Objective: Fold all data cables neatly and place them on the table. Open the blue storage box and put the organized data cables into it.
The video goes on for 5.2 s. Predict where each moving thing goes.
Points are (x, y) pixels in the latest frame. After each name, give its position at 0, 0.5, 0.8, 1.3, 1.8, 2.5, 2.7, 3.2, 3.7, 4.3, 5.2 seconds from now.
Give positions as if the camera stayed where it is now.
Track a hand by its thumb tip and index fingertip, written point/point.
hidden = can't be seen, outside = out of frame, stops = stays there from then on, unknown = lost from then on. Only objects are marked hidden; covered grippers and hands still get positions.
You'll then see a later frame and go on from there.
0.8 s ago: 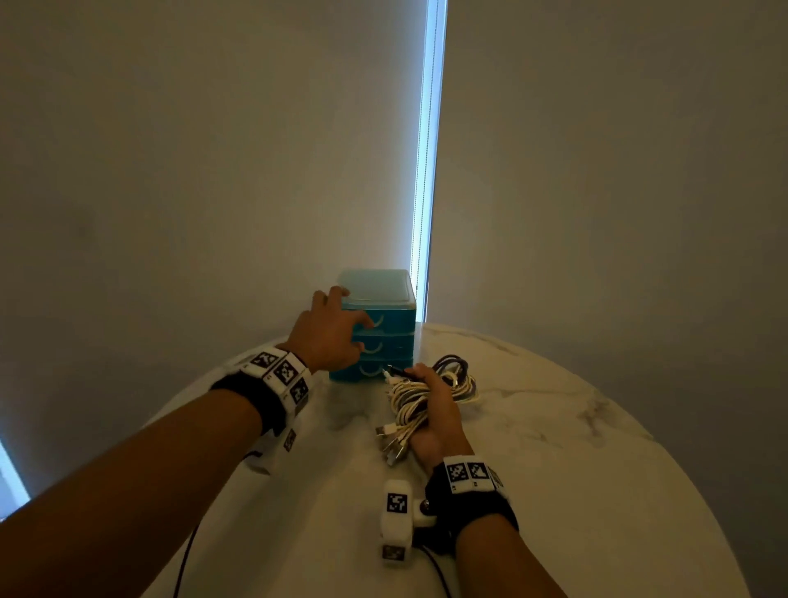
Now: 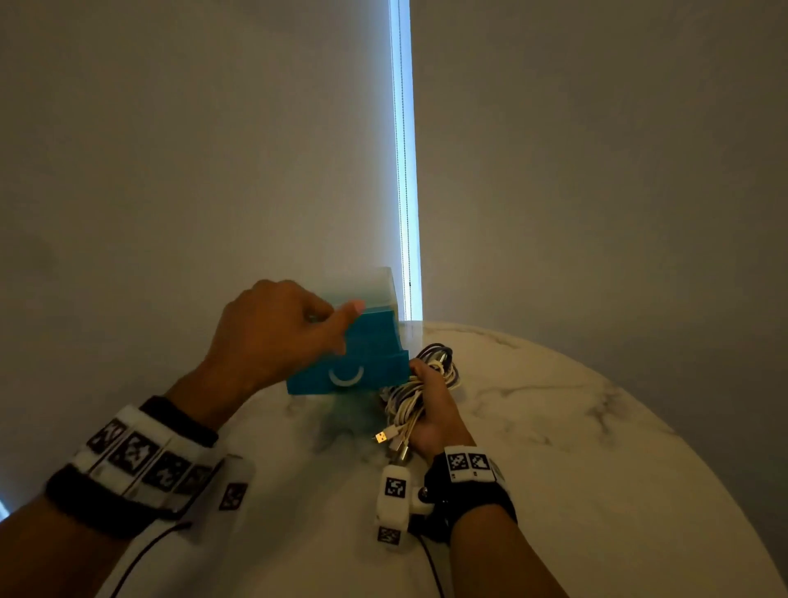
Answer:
blue three-drawer storage box: (353, 335) (346, 344) (351, 352) (341, 356) (324, 365) (320, 369) (323, 366) (325, 367) stops
bundle of white and black data cables: (416, 392) (473, 380) (503, 380) (523, 263) (374, 324) (399, 365) (395, 361) (399, 368) (389, 367) (386, 371) (367, 366)
left hand: (362, 301)/(337, 338) (323, 363)/(336, 313) (339, 343)/(347, 310) (348, 354)/(343, 306) (326, 316)/(337, 310) (347, 310)/(335, 309) (355, 325)/(339, 310) (365, 337)/(338, 307) (368, 338)/(342, 304) (366, 341)/(348, 303) (358, 348)/(349, 303)
right hand: (405, 360)/(387, 364) (460, 349)/(453, 358) (472, 355)/(459, 353) (483, 267)/(491, 270) (376, 373)/(396, 318) (351, 366)/(382, 363) (333, 350)/(387, 353) (364, 305)/(398, 337) (361, 330)/(390, 338) (370, 345)/(389, 349) (353, 380)/(365, 354)

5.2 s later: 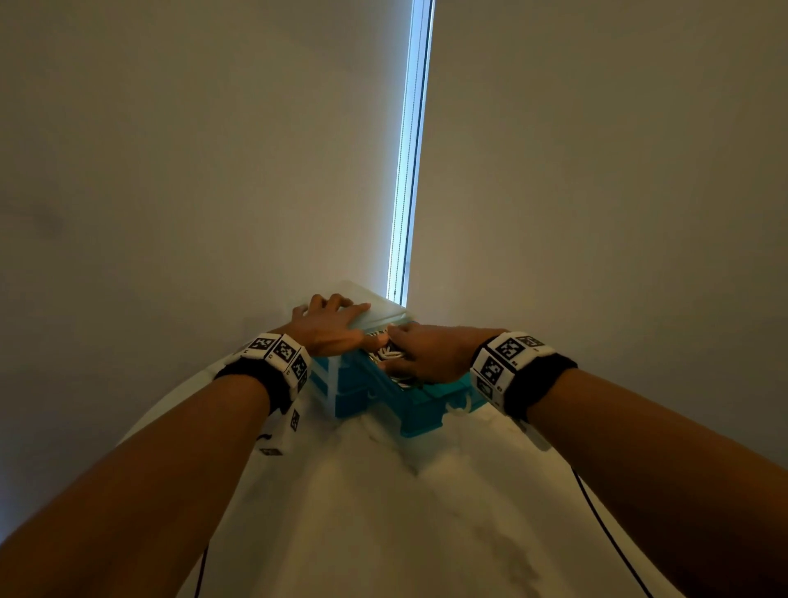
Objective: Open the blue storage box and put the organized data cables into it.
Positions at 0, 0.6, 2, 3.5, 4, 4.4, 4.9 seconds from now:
blue three-drawer storage box: (350, 353) (350, 356) (355, 349) (355, 345) (357, 343) (358, 343) (364, 340)
bundle of white and black data cables: (392, 355) (392, 359) (383, 343) (377, 333) (377, 329) (375, 327) hidden
left hand: (382, 340)/(366, 302) (376, 339)/(365, 303) (365, 312)/(359, 305) (384, 352)/(370, 304) (380, 352)/(368, 302) (380, 350)/(372, 302) (362, 329)/(370, 303)
right hand: (383, 366)/(387, 346) (422, 450)/(377, 341) (395, 393)/(389, 333) (389, 370)/(384, 329) (397, 352)/(392, 324) (402, 364)/(384, 336) (439, 335)/(428, 337)

